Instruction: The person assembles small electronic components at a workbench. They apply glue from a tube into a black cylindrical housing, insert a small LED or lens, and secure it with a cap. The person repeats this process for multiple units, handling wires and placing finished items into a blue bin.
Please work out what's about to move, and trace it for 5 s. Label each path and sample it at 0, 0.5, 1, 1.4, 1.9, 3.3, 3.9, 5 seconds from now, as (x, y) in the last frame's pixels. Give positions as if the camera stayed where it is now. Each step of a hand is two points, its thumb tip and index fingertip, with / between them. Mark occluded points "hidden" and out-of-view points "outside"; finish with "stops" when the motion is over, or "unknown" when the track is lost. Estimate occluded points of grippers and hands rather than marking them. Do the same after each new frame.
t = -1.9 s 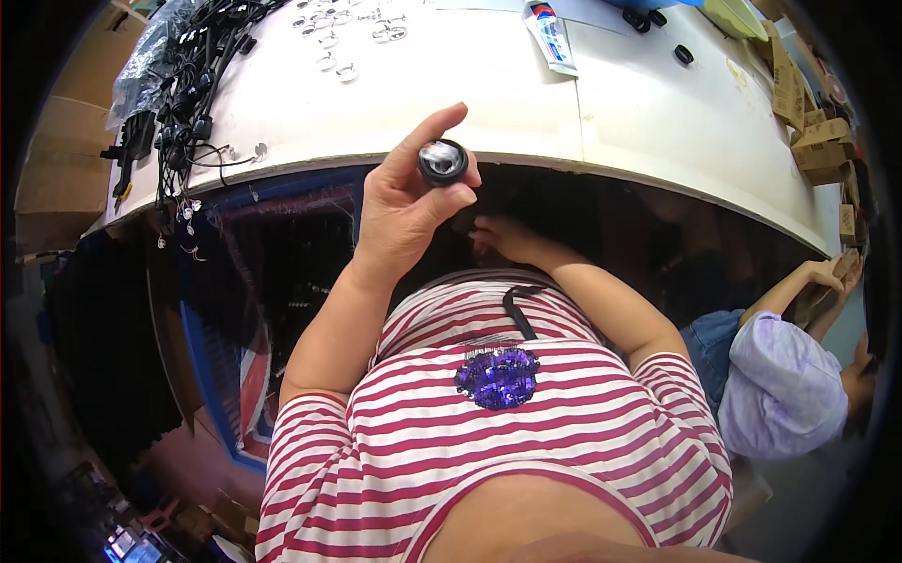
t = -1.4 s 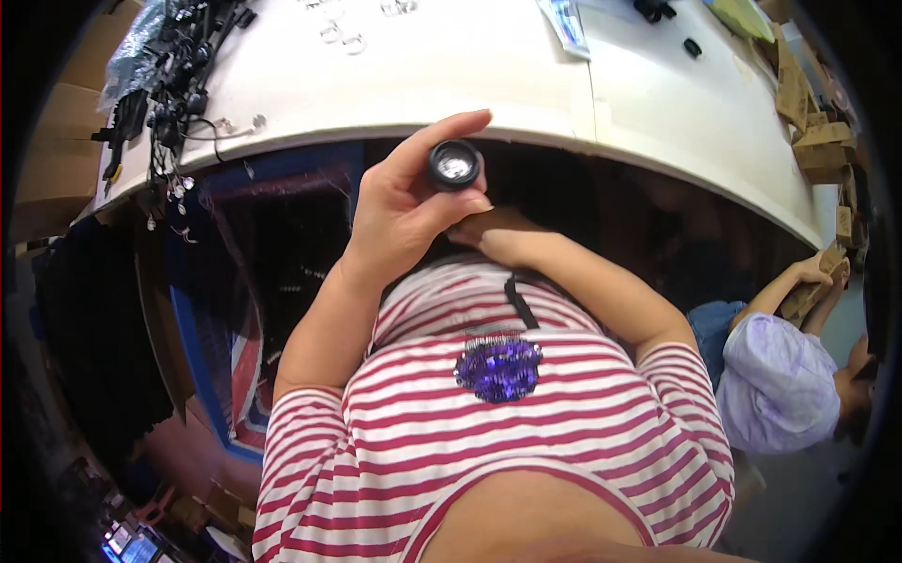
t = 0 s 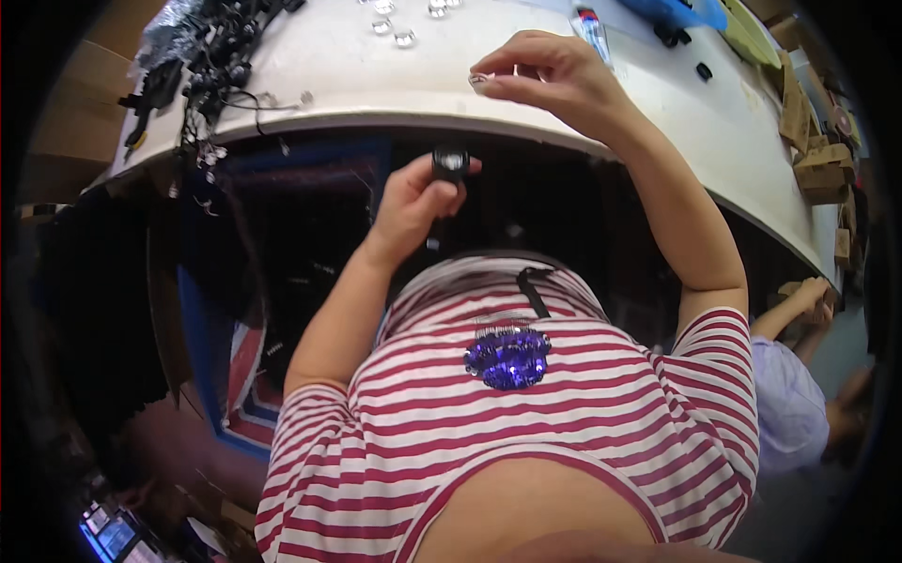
black gooseneck lamp with cord: (450, 163) (532, 170) (526, 170) (519, 168) (544, 165) (575, 183) (553, 157) hidden
small clear lens: (479, 79) (541, 163) (510, 170) (506, 167) (544, 161) hidden hidden hidden
black ring cap: (703, 72) (703, 72) (699, 69) (649, 78) (598, 144) (532, 171) (483, 144) hidden
left hand: (459, 184)/(473, 170) (528, 199)/(532, 179) (522, 205)/(526, 174) (515, 201)/(523, 171) (539, 187)/(547, 176) (531, 189)/(521, 185) (508, 173)/(510, 163) (448, 116)/(462, 81)
right hand: (490, 89)/(483, 75) (566, 179)/(548, 140) (688, 67)/(694, 59) (643, 87)/(647, 71) (605, 165)/(600, 121) (567, 216)/(578, 181) (544, 198)/(547, 160) unknown

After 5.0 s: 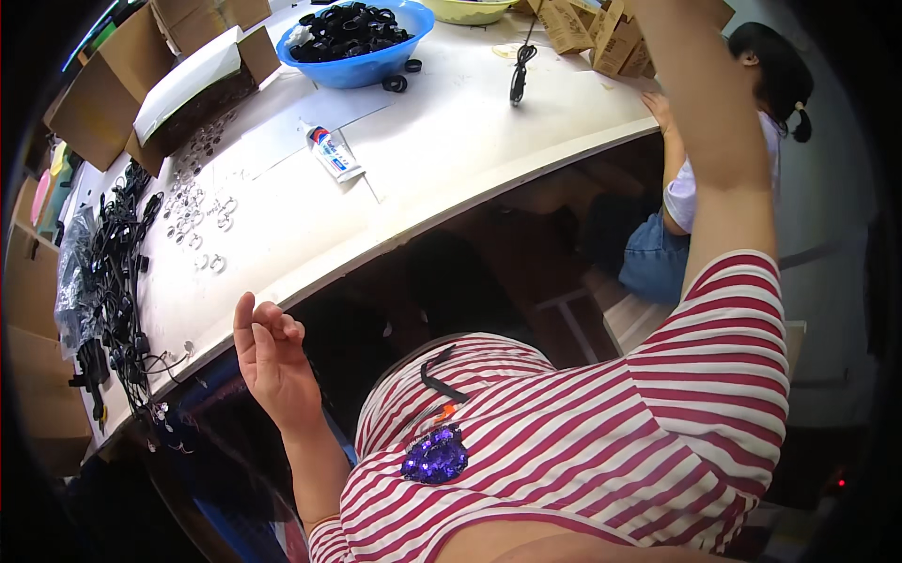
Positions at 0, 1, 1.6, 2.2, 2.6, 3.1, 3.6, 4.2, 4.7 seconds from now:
black gooseneck lamp with cord: hidden (132, 334) (47, 362) (91, 446) (247, 355) (314, 358) (268, 382) (332, 349) (352, 346)
left hand: (256, 329)/(251, 293) (132, 326)/(118, 338) (55, 366)/(58, 360) (93, 446)/(87, 425) (186, 387)/(172, 364) (224, 375)/(228, 331) (192, 397)/(187, 341) (355, 349)/(339, 317) (326, 356)/(286, 345)

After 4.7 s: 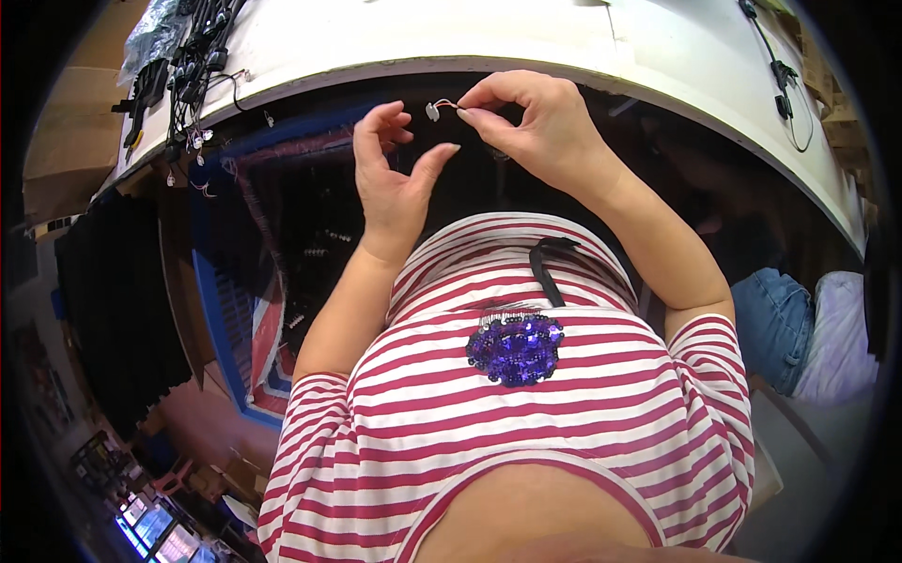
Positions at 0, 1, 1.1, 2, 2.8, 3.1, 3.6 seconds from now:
black gooseneck lamp with cord: (499, 149) (526, 163) (533, 165) (539, 164) (523, 175) (530, 145) (530, 138)
left hand: (449, 145)/(409, 106) (445, 130)/(446, 128) (449, 132)/(452, 129) (459, 135)/(463, 135) (452, 122)/(466, 124) (461, 129)/(470, 128) (472, 143)/(472, 141)
right hand: (473, 116)/(471, 105) (482, 131)/(483, 137) (484, 133)/(485, 140) (493, 134)/(495, 143) (498, 129)/(485, 124) (502, 137)/(494, 124) (503, 140)/(496, 126)

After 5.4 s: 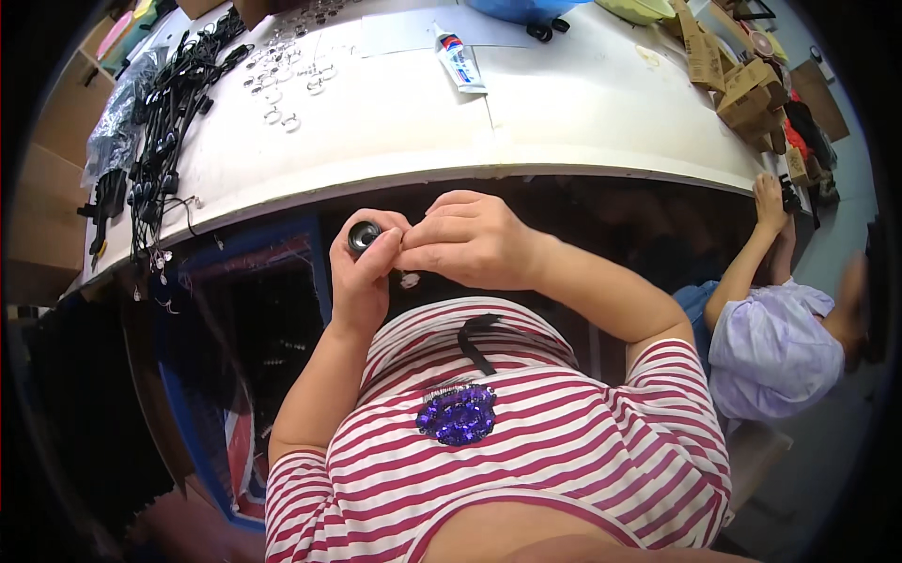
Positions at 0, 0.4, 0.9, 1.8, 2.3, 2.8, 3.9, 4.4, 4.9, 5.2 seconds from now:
black gooseneck lamp with cord: (366, 238) (338, 221) (358, 227) (390, 253) (391, 243) (388, 227) (388, 207) (371, 194) (399, 192) (402, 193)
white glue tube: (459, 62) (459, 67) (422, 242) (450, 278) (464, 265) (495, 262) (509, 216) (471, 55) stops
left hand: (393, 235)/(396, 233) (377, 214)/(369, 214) (407, 225)/(407, 207) (433, 259)/(433, 242) (440, 260)/(430, 232) (432, 244)/(422, 227) (429, 235)/(414, 206) (398, 217)/(387, 169) (413, 201)/(402, 155) (421, 203)/(409, 153)
right hand: (422, 259)/(407, 262) (450, 43)/(465, 42) (419, 213)/(426, 209) (433, 246)/(456, 253) (445, 232)/(456, 240) (456, 211)/(455, 260) (465, 175)/(455, 205) (450, 43)/(463, 42) (416, 271)/(409, 262) (434, 264)/(428, 264)

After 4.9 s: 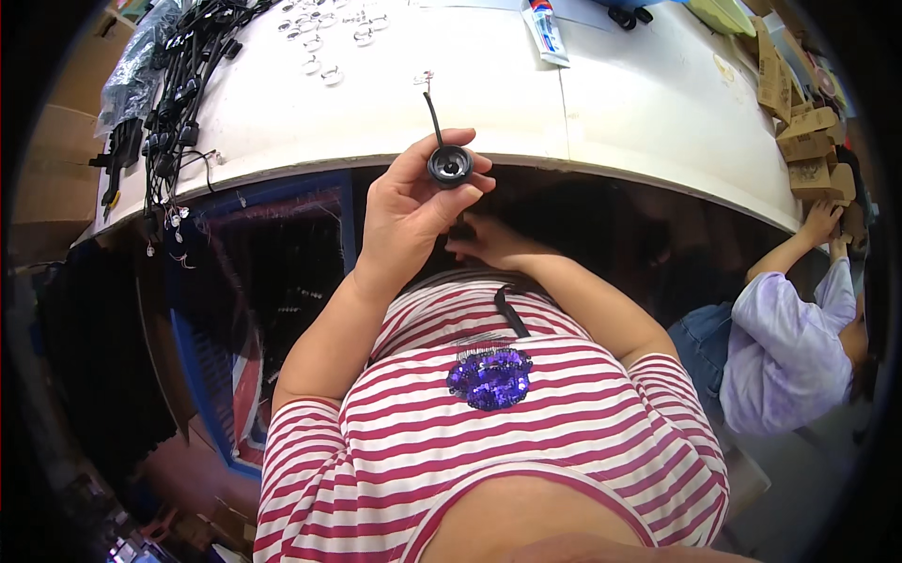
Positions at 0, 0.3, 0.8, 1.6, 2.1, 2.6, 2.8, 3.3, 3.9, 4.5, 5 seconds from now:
black gooseneck lamp with cord: (450, 166) (452, 165) (463, 203) (399, 173) (336, 177) (370, 160) (385, 160) (441, 167) (437, 174) (444, 178) (481, 195)
small clear lens: hidden hidden hidden hidden (338, 73) (421, 97) (421, 93) (442, 158) (438, 170) (445, 174) (487, 189)
black ring cap: (626, 21) (626, 21) (626, 21) (626, 21) (626, 21) (626, 21) (626, 21) (626, 21) (624, 20) (616, 64) (598, 95)
left hand: (475, 192)/(466, 135) (487, 199)/(477, 136) (461, 223)/(489, 190) (394, 200)/(405, 155) (343, 199)/(358, 151) (371, 187)/(400, 145) (383, 184)/(415, 154) (447, 187)/(457, 175) (450, 200)/(462, 178) (447, 207)/(470, 181) (484, 218)/(500, 194)
right hand: (453, 246)/(446, 234) (470, 238)/(463, 236) (470, 234)/(461, 224) (489, 255)/(489, 251) (344, 78)/(347, 66) (430, 105)/(439, 83) (421, 106)/(428, 86) (455, 173)/(432, 143) (612, 22)/(628, 12) (609, 74)/(615, 61) (599, 115)/(593, 91)

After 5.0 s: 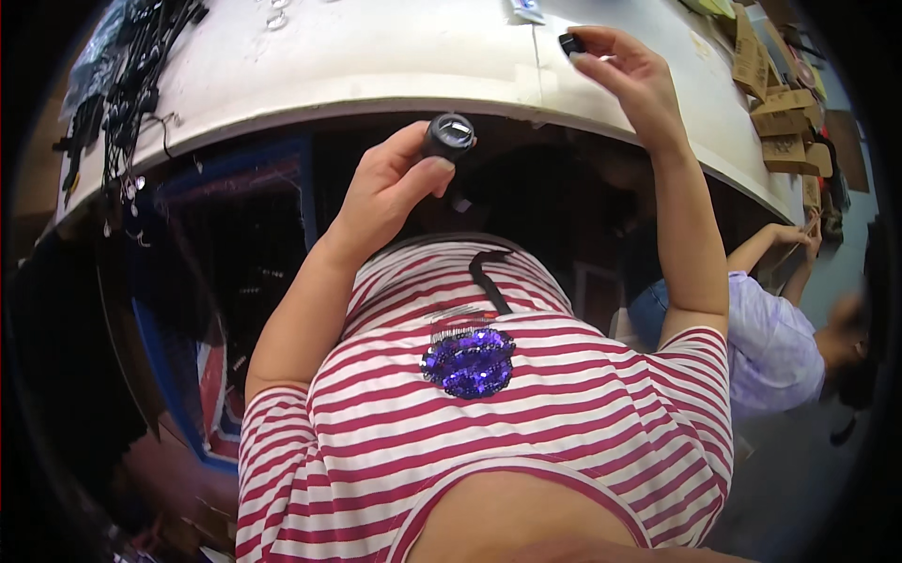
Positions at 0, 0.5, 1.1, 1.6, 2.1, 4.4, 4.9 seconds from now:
black gooseneck lamp with cord: (448, 138) (460, 159) (478, 163) (418, 164) (430, 161) hidden (697, 55)
black ring cap: (571, 45) (475, 150) (501, 140) (439, 129) (443, 143) hidden (679, 12)
left hand: (452, 159)/(468, 139) (470, 178)/(476, 167) (485, 203)/(479, 180) (446, 216)/(435, 176) (439, 199)/(420, 164) (396, 134)/(406, 107) (158, 105)/(159, 92)
right hand: (571, 64)/(566, 42) (497, 168)/(478, 119) (504, 176)/(489, 108) (462, 162)/(439, 111) (451, 164)/(426, 124) unknown

